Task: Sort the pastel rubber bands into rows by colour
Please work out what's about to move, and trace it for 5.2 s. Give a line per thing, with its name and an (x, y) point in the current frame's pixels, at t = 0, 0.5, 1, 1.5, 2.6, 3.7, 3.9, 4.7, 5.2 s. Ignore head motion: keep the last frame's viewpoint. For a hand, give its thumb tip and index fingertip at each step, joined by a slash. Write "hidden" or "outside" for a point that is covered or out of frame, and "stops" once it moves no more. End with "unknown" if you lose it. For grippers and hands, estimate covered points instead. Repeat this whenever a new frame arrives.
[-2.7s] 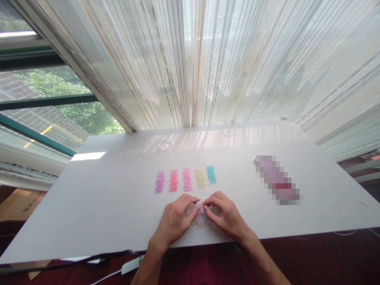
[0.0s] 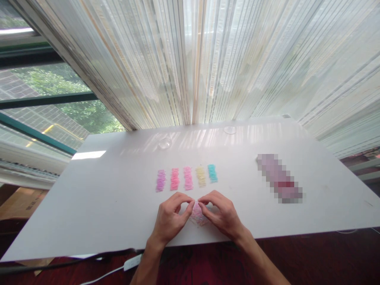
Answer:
purple rubber band: (197, 202) (196, 201) (194, 200) (185, 190) (159, 191) (160, 192) (160, 192) hidden hidden
left hand: (192, 203)/(194, 205) (193, 203)/(195, 204) (191, 204)/(194, 203) (181, 192)/(182, 193) (153, 192)/(155, 192) (155, 193)/(155, 194) (154, 194)/(154, 195) (196, 211)/(197, 205) (192, 209)/(194, 207)
right hand: (201, 203)/(198, 204) (202, 202)/(198, 203) (201, 200)/(197, 201) (204, 198)/(200, 197) (204, 198)/(201, 199) (204, 199)/(201, 199) (205, 198)/(201, 199) (211, 202)/(206, 201) (208, 204)/(203, 202)

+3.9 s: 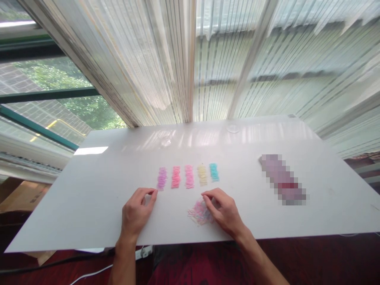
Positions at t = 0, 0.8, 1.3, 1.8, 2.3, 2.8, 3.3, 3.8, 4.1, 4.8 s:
left hand: (155, 191)/(155, 192) (196, 209)/(198, 204) (192, 207)/(194, 206) (194, 206)/(195, 205) (193, 206)/(194, 205) (193, 200)/(194, 201) (193, 206)/(193, 202) (191, 206)/(192, 204) (188, 204)/(190, 203) (187, 204)/(189, 203)
right hand: (206, 197)/(202, 197) (212, 201)/(207, 200) (209, 203)/(204, 200) (202, 207)/(198, 206) (200, 208)/(197, 206) (202, 203)/(197, 198) (204, 204)/(200, 204) (202, 206)/(199, 206) (201, 203)/(199, 203) (201, 202)/(198, 203)

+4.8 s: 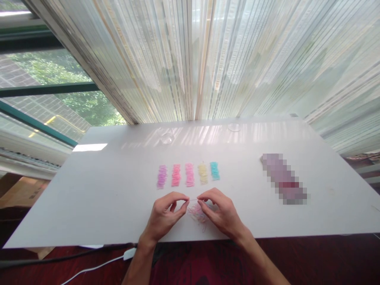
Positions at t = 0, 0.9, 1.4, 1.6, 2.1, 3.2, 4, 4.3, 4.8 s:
purple rubber band: (193, 199) (159, 188) (160, 188) hidden hidden hidden hidden hidden hidden
purple rubber band: hidden hidden hidden (204, 229) (202, 225) (188, 194) (160, 186) (161, 187) hidden
left hand: (187, 203)/(190, 201) (155, 190)/(154, 185) (201, 232)/(200, 231) (200, 229)/(201, 232) (197, 225)/(199, 229) (182, 197)/(184, 197) (155, 188)/(157, 186) (156, 187)/(159, 184) (193, 204)/(197, 202)
right hand: (201, 200)/(198, 201) (209, 197)/(207, 199) (217, 226)/(211, 227) (216, 224)/(211, 225) (208, 226)/(205, 224) (205, 202)/(202, 202) (208, 200)/(205, 201) (208, 199)/(205, 200) (212, 197)/(209, 198)

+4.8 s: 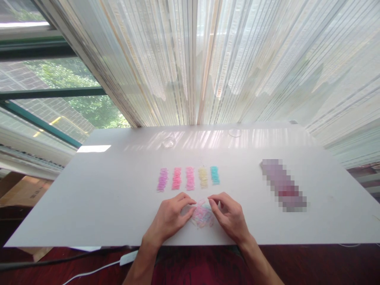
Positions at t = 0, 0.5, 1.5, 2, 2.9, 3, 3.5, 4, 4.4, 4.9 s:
purple rubber band: hidden (200, 206) (201, 204) (194, 194) hidden hidden hidden hidden hidden hidden
purple rubber band: hidden hidden hidden hidden hidden hidden (200, 204) (200, 204) (199, 204) (180, 195)
left hand: (193, 208)/(197, 206) (196, 206)/(197, 208) (196, 206)/(198, 206) (189, 196)/(192, 196) (193, 208)/(198, 206) (193, 207)/(197, 207) (195, 206)/(198, 205) (194, 206)/(197, 206) (194, 206)/(196, 207) (176, 198)/(179, 198)
right hand: (212, 201)/(208, 202) (212, 201)/(208, 202) (207, 205)/(204, 207) (207, 203)/(205, 206) (209, 202)/(206, 205) (209, 202)/(206, 204) (205, 208)/(203, 207) stops

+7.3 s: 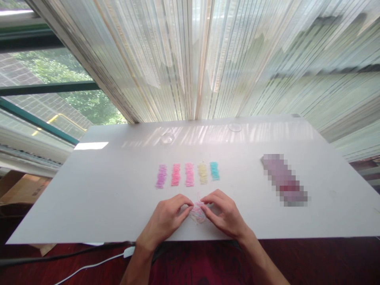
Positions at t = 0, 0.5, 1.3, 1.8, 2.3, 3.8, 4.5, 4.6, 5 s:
yellow rubber band: (197, 205) (199, 201) (200, 200) (203, 185) (203, 185) (202, 184) (203, 184) (203, 184) hidden
left hand: (189, 208)/(193, 208) (194, 204)/(197, 203) (195, 203)/(196, 202) (191, 205)/(193, 203) (192, 207)/(195, 204) (193, 208)/(197, 205) (191, 218)/(194, 211) (193, 220)/(196, 212) (192, 213)/(196, 212)
right hand: (203, 206)/(202, 204) (203, 204)/(200, 206) (204, 202)/(203, 204) (208, 186)/(205, 186) (210, 190)/(205, 191) (211, 189)/(205, 187) (215, 206)/(209, 203) (215, 210)/(210, 206) (214, 217)/(210, 213)

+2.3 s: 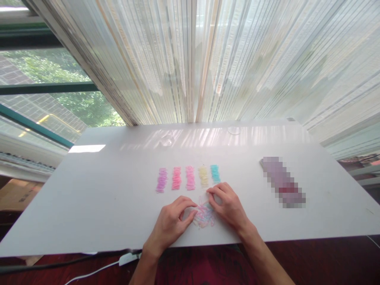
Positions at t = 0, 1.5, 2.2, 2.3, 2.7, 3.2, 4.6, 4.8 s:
teal rubber band: hidden hidden hidden hidden hidden (213, 218) (208, 208) (209, 207)
left hand: (194, 211)/(197, 208) (195, 212)/(198, 209) (193, 222)/(196, 215) (195, 224)/(198, 216) (194, 217)/(198, 216) (208, 223)/(211, 218) (201, 210)/(205, 210) (202, 210)/(205, 209)
right hand: (211, 193)/(206, 194) (213, 192)/(206, 190) (217, 210)/(211, 206) (217, 214)/(212, 209) (216, 220)/(212, 217) (218, 218)/(216, 219) (213, 209)/(210, 210) (214, 206)/(212, 207)

